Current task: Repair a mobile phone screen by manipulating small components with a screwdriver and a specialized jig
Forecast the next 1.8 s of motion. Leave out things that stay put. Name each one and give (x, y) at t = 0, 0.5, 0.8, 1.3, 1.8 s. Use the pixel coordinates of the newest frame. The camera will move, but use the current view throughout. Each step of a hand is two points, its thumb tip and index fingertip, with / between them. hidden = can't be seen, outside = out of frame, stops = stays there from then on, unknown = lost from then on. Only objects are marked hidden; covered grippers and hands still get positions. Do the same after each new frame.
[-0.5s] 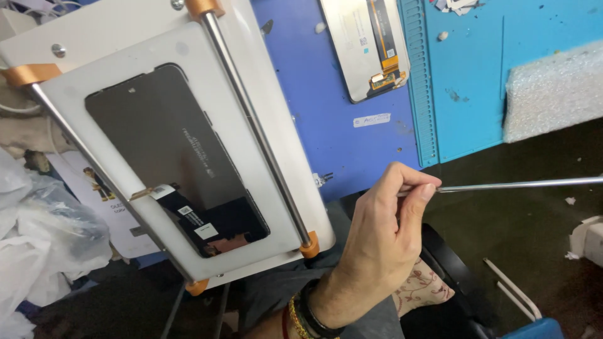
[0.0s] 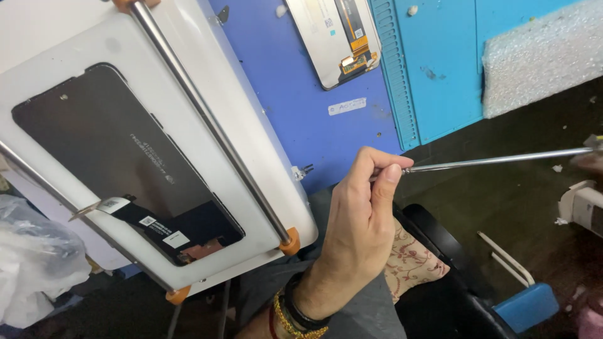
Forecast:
long screwdriver with yellow handle: hidden (536, 171) (497, 123) (574, 97) hidden
small metal rod: (379, 176) (375, 177) (360, 161) hidden hidden
left hand: (390, 166)/(408, 168) (378, 167)/(382, 151) (356, 166)/(363, 144) (370, 203)/(385, 204) (287, 240)/(293, 244)

